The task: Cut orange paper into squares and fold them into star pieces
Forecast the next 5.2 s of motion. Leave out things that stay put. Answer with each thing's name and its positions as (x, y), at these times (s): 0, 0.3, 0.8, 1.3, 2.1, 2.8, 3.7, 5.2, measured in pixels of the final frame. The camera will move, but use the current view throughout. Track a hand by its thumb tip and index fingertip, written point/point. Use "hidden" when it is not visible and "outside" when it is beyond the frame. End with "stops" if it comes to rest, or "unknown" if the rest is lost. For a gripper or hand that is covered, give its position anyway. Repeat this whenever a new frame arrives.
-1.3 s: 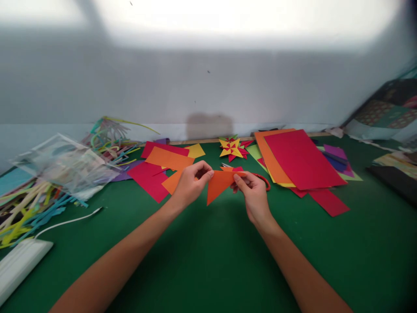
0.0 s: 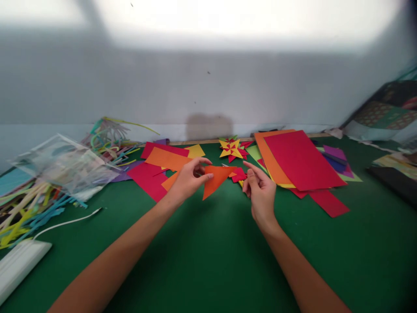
orange origami paper square: (216, 177) (216, 178) (219, 178) (218, 177) (216, 186) (217, 185) (227, 176) (228, 172)
left hand: (213, 175)/(211, 165) (216, 178)/(214, 167) (214, 169)/(208, 170) (208, 167)/(204, 168) (213, 168)/(217, 177) (217, 174)/(213, 176) (225, 186)/(220, 168) (217, 175)/(212, 180)
right hand: (249, 170)/(244, 162) (242, 173)/(229, 170) (230, 179)/(231, 179) (230, 180)/(228, 172) (231, 177)/(231, 184) (232, 178)/(231, 184) (229, 178)/(228, 182) (234, 179)/(235, 182)

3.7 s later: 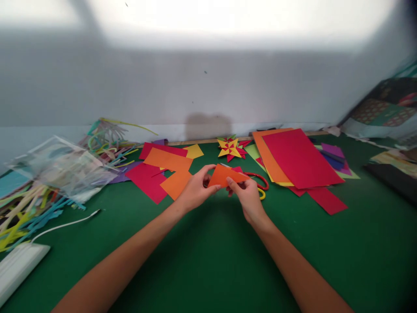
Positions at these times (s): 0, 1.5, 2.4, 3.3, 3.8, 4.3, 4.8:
orange origami paper square: (225, 176) (226, 171) (225, 166) (213, 192) (211, 182) (211, 189) (215, 194)
left hand: (223, 185)/(218, 167) (216, 175)/(211, 180) (210, 170)/(207, 176) (221, 192)/(225, 172) (215, 175)/(215, 175) (213, 173)/(208, 168) (213, 187)/(217, 191)
right hand: (227, 177)/(226, 181) (232, 178)/(233, 181) (242, 171)/(236, 178) (229, 179)/(226, 187) (224, 183)/(221, 187) (221, 188)/(220, 194) (220, 191)/(218, 195)

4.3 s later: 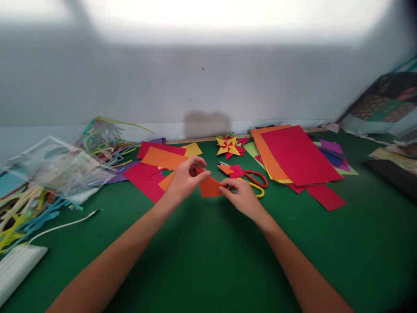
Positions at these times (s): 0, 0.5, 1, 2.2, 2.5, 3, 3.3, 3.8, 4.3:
orange origami paper square: (209, 188) (213, 192) (210, 183) (222, 182) stops
left hand: (210, 172)/(205, 167) (211, 185)/(215, 189) (212, 173)/(210, 177) (216, 179)/(220, 177) (214, 174)/(218, 177) (213, 179)/(215, 184) (214, 179)/(216, 185) stops
right hand: (219, 187)/(218, 192) (218, 189)/(217, 194) (219, 189)/(216, 171) (219, 186)/(228, 166) (222, 182)/(241, 157) (221, 182)/(238, 158) stops

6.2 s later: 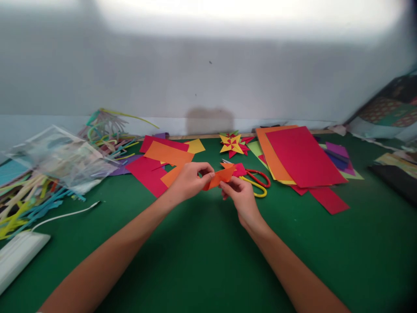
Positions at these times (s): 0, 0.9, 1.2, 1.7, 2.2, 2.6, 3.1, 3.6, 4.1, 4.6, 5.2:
orange origami paper square: (220, 177) (221, 179) (225, 180) (224, 178) (224, 178) (224, 178) (225, 179) (225, 180) (223, 183) (229, 174) (228, 170)
left hand: (213, 174)/(213, 179) (217, 175)/(216, 180) (216, 177)/(217, 182) (216, 176)/(216, 181) (216, 175)/(216, 181) (216, 176)/(217, 180) (216, 175)/(217, 180) (217, 177)/(219, 182) (217, 178)/(217, 184) (222, 170)/(218, 175) (220, 170)/(218, 175)
right hand: (221, 182)/(219, 182) (227, 175)/(218, 189) (217, 181)/(215, 193) (215, 183)/(212, 194) (214, 185)/(209, 196) (212, 188)/(209, 195) (212, 189)/(211, 198) (209, 192)/(210, 198) (219, 184)/(219, 189) (235, 174)/(233, 181) (236, 171)/(235, 178)

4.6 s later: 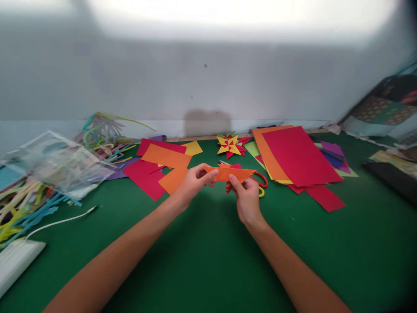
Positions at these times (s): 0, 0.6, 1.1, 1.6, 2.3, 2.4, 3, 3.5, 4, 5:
orange origami paper square: (226, 175) (225, 172) (224, 172) (209, 183) (207, 182) (206, 181) (213, 211) (202, 190) (208, 191) (217, 195)
left hand: (219, 171)/(215, 176) (217, 172)/(215, 176) (223, 177)/(219, 183) (207, 188)/(204, 190) (202, 188)/(199, 194) (202, 187)/(199, 193) (210, 195)/(209, 199) (194, 185)/(193, 189) (198, 190)/(194, 177) (209, 198)/(213, 194)
right hand: (231, 175)/(230, 182) (233, 172)/(232, 179) (231, 174)/(231, 183) (210, 188)/(209, 189) (213, 185)/(211, 189) (213, 184)/(210, 189) (215, 198)/(219, 204) (209, 197)/(204, 177) (213, 187)/(208, 185) (218, 188)/(213, 186)

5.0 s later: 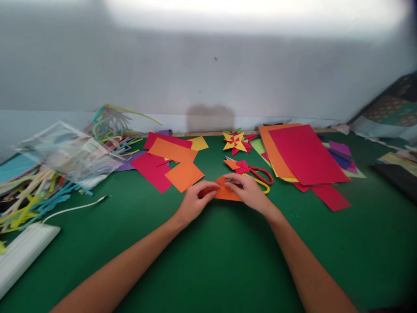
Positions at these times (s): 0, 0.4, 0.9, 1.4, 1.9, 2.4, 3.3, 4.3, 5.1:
orange origami paper square: (224, 190) (215, 179) (216, 179) (215, 178) (213, 179) stops
left hand: (217, 192)/(220, 188) (208, 183)/(208, 176) (213, 187)/(212, 181) (213, 187)/(211, 182) (210, 183)/(208, 179) (210, 184)/(208, 178) (210, 184)/(203, 170) (209, 184)/(206, 181) (207, 183)/(205, 182)
right hand: (226, 183)/(220, 181) (228, 185)/(220, 178) (220, 187)/(220, 186) (222, 180)/(227, 177) (218, 182)/(225, 170) (218, 182)/(221, 181) (218, 182)/(225, 181) (218, 183)/(226, 182) (220, 182)/(225, 179)

